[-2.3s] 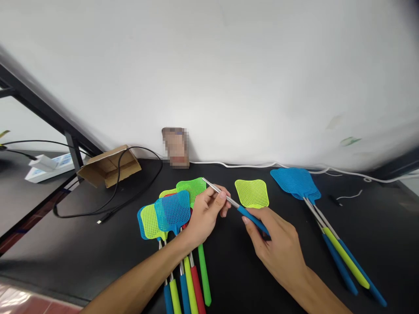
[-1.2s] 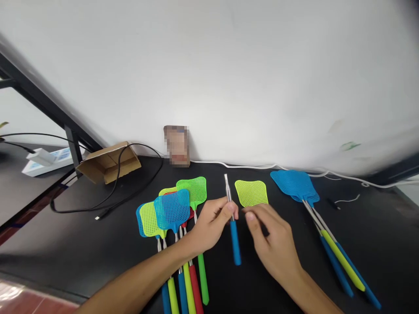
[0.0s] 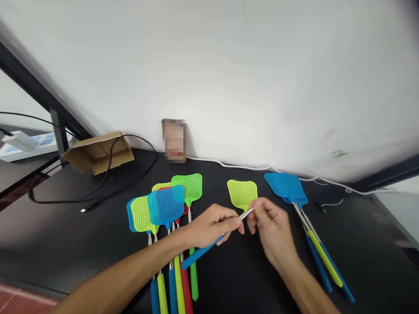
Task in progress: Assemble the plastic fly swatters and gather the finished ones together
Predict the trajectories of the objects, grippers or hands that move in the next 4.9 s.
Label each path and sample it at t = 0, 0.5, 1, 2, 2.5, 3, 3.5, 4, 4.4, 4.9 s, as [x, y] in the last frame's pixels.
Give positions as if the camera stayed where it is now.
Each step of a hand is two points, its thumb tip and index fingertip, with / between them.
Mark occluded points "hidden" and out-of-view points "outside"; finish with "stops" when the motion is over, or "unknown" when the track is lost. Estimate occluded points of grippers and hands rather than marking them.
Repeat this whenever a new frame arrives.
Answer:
metal swatter rod with blue grip: [218, 239] [229, 233] [215, 229] [220, 237] [218, 235] [212, 232] [213, 236] [214, 244] [222, 218] [262, 222]
yellow-green swatter head: [242, 193] [242, 193] [242, 193] [275, 178] [272, 179] [270, 182] [265, 187] [266, 194] [228, 156] [246, 153]
left hand: [245, 220]/[244, 238] [246, 226]/[241, 246] [236, 202]/[239, 219] [243, 216]/[242, 231] [243, 215]/[242, 231] [238, 210]/[240, 228] [241, 214]/[239, 230] [241, 221]/[223, 236] [228, 191]/[231, 204] [227, 189]/[237, 201]
right hand: [256, 201]/[251, 210] [296, 186]/[291, 195] [263, 194]/[257, 198] [270, 193]/[272, 204] [267, 196]/[272, 207] [263, 200]/[266, 214] [258, 201]/[264, 220] [257, 204]/[270, 226] [225, 223]/[223, 225] [259, 216]/[265, 230]

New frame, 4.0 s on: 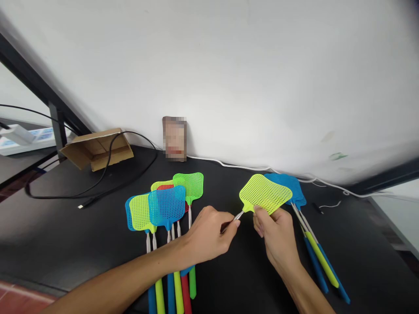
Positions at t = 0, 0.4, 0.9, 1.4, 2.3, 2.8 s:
metal swatter rod with blue grip: [211, 242] [220, 218] [261, 222] [309, 241] [314, 240] [314, 240]
yellow-green swatter head: [264, 194] [227, 155] [245, 153] [283, 182] stops
green swatter head: [189, 185] [189, 185] [189, 185] [189, 185] [217, 177] [223, 165]
metal rod of green swatter: [190, 223] [190, 223] [190, 223] [190, 223] [226, 212] [228, 206]
green swatter grip: [192, 273] [192, 273] [192, 273] [192, 273] [230, 250] [234, 250]
left hand: [239, 221]/[221, 235] [227, 190]/[230, 203] [226, 188]/[236, 201] [217, 185]/[229, 199] [217, 187]/[223, 202] [230, 195]/[231, 207]
right hand: [255, 204]/[268, 226] [223, 223]/[221, 224] [257, 216]/[263, 229] [304, 230]/[313, 241] [230, 223]/[233, 232] [229, 221]/[233, 238]

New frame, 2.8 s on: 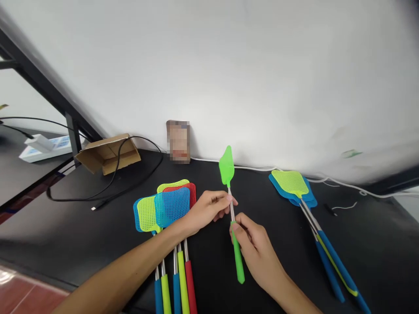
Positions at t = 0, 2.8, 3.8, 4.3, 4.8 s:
green swatter head: [227, 166] [211, 146] [203, 152] [176, 132] [238, 164]
metal rod of green swatter: [232, 208] [224, 195] [223, 198] [196, 183] [220, 225]
green swatter grip: [238, 253] [234, 236] [235, 237] [242, 234] [254, 232]
left hand: [234, 197]/[235, 209] [229, 194]/[230, 204] [227, 195]/[229, 201] [199, 169]/[200, 172] [231, 198]/[236, 199]

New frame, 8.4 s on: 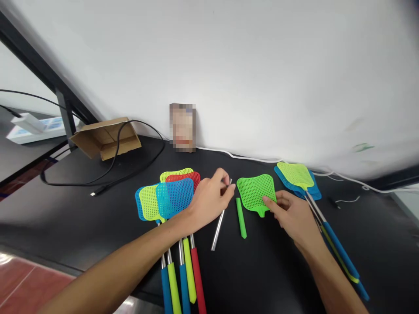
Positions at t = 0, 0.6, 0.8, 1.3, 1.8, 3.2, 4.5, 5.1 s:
metal rod of green swatter: [221, 215] [227, 228] [229, 225] [225, 224] [222, 180] [216, 170] [233, 185] [233, 184]
green swatter grip: [241, 218] [241, 218] [241, 219] [244, 218] [260, 202] [252, 211] [257, 220] [251, 225]
left hand: [233, 186]/[228, 185] [229, 191]/[225, 197] [231, 198]/[222, 208] [231, 209]/[223, 215] [222, 170]/[219, 181] [217, 166]/[218, 171] [240, 182]/[240, 190] [243, 186]/[241, 195]
right hand: [263, 197]/[269, 204] [239, 215]/[249, 224] [240, 217]/[251, 227] [243, 219]/[253, 229] [256, 208]/[258, 208] [252, 213]/[252, 208] [253, 216]/[251, 210] [252, 213]/[246, 218]

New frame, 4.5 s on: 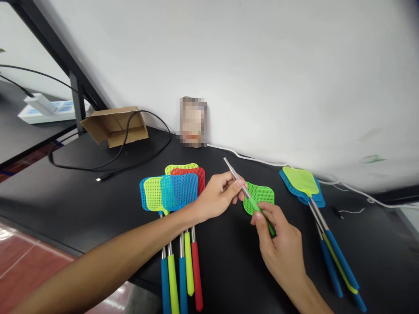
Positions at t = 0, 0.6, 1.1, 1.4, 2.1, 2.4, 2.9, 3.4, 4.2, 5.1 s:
green swatter head: [259, 198] [259, 198] [259, 198] [259, 198] [259, 198] [259, 198] [259, 198] [259, 198] [281, 186] [303, 180]
metal rod of green swatter: [240, 183] [240, 183] [241, 178] [256, 208] [262, 213] [256, 215] [271, 214] [251, 203] [245, 195] [254, 208]
green swatter grip: [264, 220] [259, 224] [224, 215] [216, 229] [213, 232] [214, 232] [211, 231] [215, 229] [215, 225] [214, 231]
left hand: [248, 181]/[246, 189] [251, 185]/[247, 194] [245, 179]/[240, 200] [261, 207]/[254, 222] [262, 214]/[258, 231] [265, 210]/[260, 227] [263, 219]/[259, 234] [257, 199]/[255, 215] [251, 190]/[258, 200] [262, 207]/[264, 219]
right hand: [257, 216]/[255, 210] [257, 213]/[249, 218] [266, 205]/[266, 205] [274, 203]/[266, 197] [295, 196]/[290, 203] [274, 201]/[265, 205] [313, 195]/[307, 202] [280, 196]/[268, 197] [287, 195]/[290, 200] [293, 197]/[292, 202]

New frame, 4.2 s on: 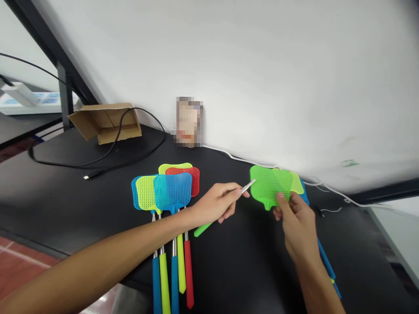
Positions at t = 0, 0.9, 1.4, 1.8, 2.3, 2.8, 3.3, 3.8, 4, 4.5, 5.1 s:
green swatter head: [271, 186] [290, 180] [290, 182] [287, 183] [282, 190] [283, 195] [242, 150] [248, 143] [289, 178] [291, 178] [280, 180]
metal rod of green swatter: [238, 194] [246, 206] [248, 207] [244, 211] [239, 213] [240, 217] [232, 190] [262, 191] [303, 216] [305, 210] [295, 215]
green swatter grip: [208, 223] [207, 229] [207, 230] [206, 233] [204, 235] [213, 234] [224, 232] [274, 234] [280, 237] [295, 245] [316, 256]
left hand: [243, 190]/[249, 199] [253, 205]/[254, 217] [253, 205]/[257, 221] [253, 204]/[258, 225] [253, 210]/[235, 227] [249, 216]/[231, 224] [241, 181]/[239, 192] [248, 192]/[250, 202] [244, 190]/[247, 203] [246, 192]/[244, 205] [229, 162]/[229, 172]
right hand: [276, 195]/[278, 200] [281, 196]/[280, 201] [281, 197]/[282, 208] [278, 199]/[280, 215] [271, 202]/[280, 224] [266, 204]/[277, 227] [252, 208]/[247, 212] [265, 214]/[268, 206] [307, 235]/[310, 231] [309, 224]/[310, 221] [185, 254]/[193, 255]

